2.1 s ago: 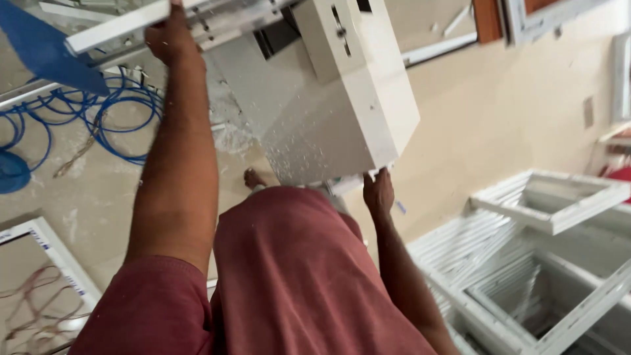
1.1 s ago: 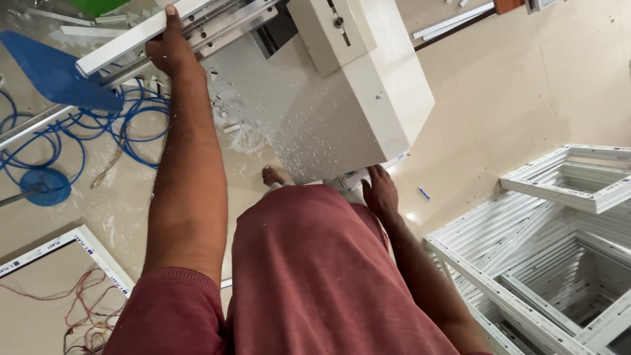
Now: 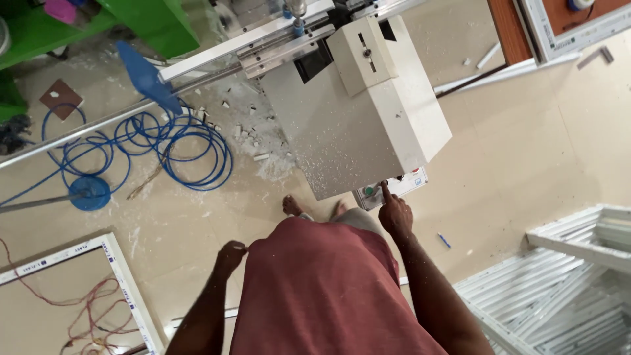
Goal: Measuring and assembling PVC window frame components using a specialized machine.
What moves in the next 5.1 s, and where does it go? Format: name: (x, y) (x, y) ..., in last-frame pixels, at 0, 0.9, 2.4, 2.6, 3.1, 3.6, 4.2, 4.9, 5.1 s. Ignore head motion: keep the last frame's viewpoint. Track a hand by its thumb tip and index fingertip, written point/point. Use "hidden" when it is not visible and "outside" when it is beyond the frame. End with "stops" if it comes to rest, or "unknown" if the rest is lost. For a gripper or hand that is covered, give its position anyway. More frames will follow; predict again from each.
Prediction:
left hand: (247, 247)/(243, 245) (261, 269)/(258, 268) (275, 254)/(271, 251) (276, 256)/(273, 254) (277, 255)/(272, 253) (277, 256)/(273, 253) (275, 255)/(272, 252) (269, 232)/(267, 230) (271, 212)/(268, 210)
right hand: (387, 206)/(384, 181) (389, 208)/(387, 180) (387, 207)/(386, 181) (387, 207)/(385, 182) (387, 207)/(384, 182) (387, 205)/(384, 180) (395, 208)/(403, 182) (399, 199)/(402, 185) (398, 195)/(402, 187)

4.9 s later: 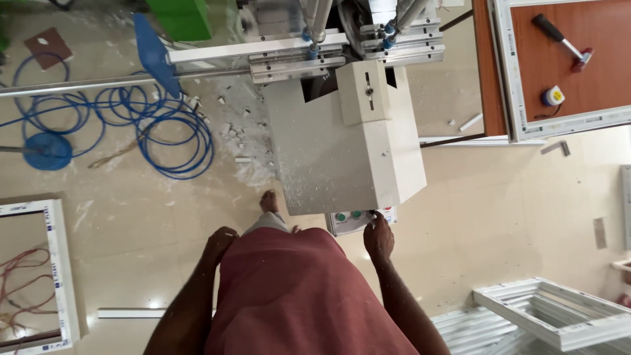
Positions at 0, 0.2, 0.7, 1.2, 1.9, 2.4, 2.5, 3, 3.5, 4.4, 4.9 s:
white PVC profile strip: (258, 47) (258, 47) (258, 47) (258, 47) (258, 47) (258, 47) (258, 47) (254, 56) (255, 58) (265, 87) (344, 175)
left hand: (237, 236)/(235, 233) (244, 216)/(241, 214) (242, 191)/(238, 190) (241, 195)/(238, 194) (237, 193)/(235, 192) (241, 143)/(241, 141) (238, 117)/(238, 115) (222, 50)/(236, 62) (222, 48)/(237, 61) (223, 96)/(236, 99) (280, 154)/(298, 158)
right hand: (370, 225)/(375, 211) (370, 221)/(375, 214) (369, 218)/(376, 215) (371, 212)/(379, 214) (370, 213)/(377, 207) (367, 213)/(375, 203) (368, 212)/(374, 202) (374, 210)/(377, 204) (369, 245)/(377, 243) (393, 226)/(395, 222) (455, 215)/(433, 218)

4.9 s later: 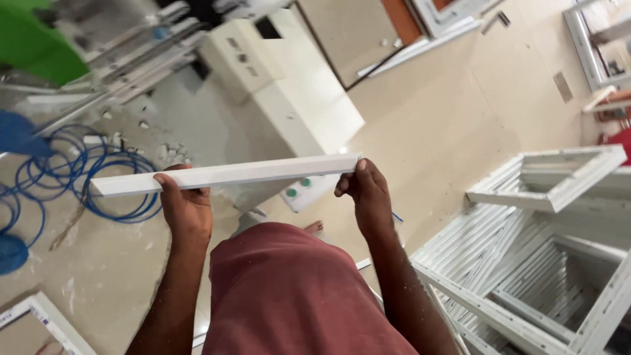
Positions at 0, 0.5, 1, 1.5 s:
white PVC profile strip: (227, 175) (308, 180) (461, 155) (554, 50)
left hand: (153, 180)/(184, 171) (310, 172)/(315, 169) (488, 85)/(483, 106) outside
right hand: (364, 161)/(345, 173) (495, 242)/(513, 232) (475, 200)/(465, 198) (545, 85)/(542, 81)

